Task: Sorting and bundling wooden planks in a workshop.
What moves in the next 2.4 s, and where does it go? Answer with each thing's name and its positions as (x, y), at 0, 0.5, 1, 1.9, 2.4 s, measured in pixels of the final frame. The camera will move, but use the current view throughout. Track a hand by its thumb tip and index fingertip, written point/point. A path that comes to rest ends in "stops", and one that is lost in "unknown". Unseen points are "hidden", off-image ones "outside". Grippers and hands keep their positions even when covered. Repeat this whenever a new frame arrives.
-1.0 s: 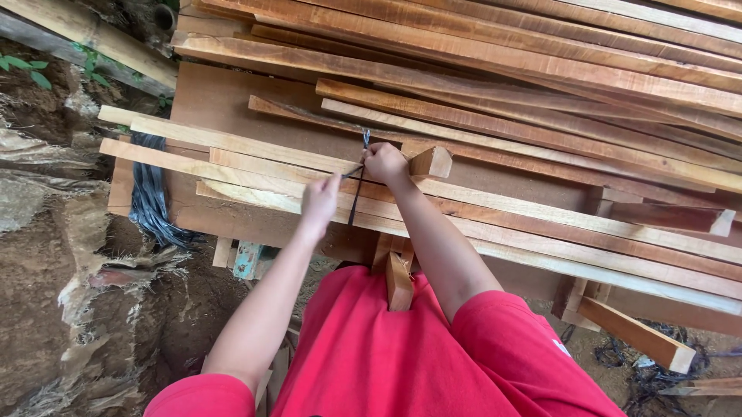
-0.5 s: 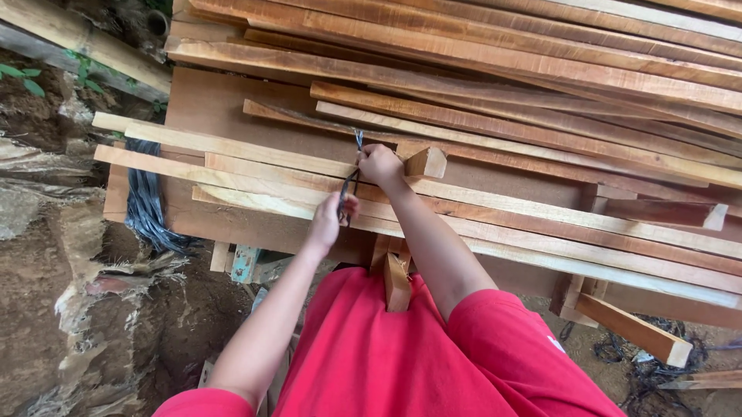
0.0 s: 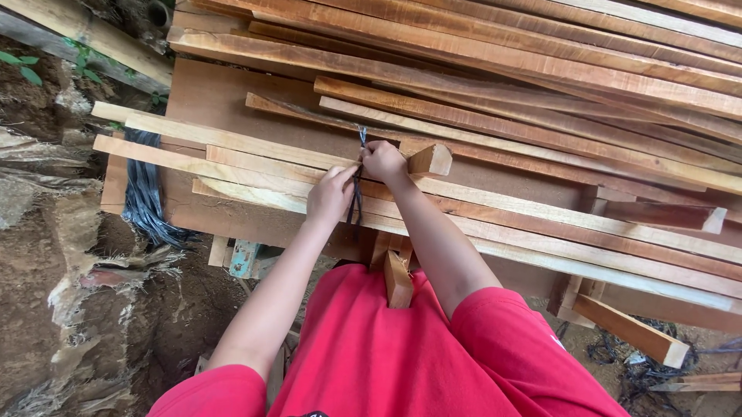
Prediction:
left hand: (352, 185)/(358, 168) (357, 162)/(357, 161) (359, 155)/(353, 160) (356, 170)/(360, 165) (357, 170)/(360, 166)

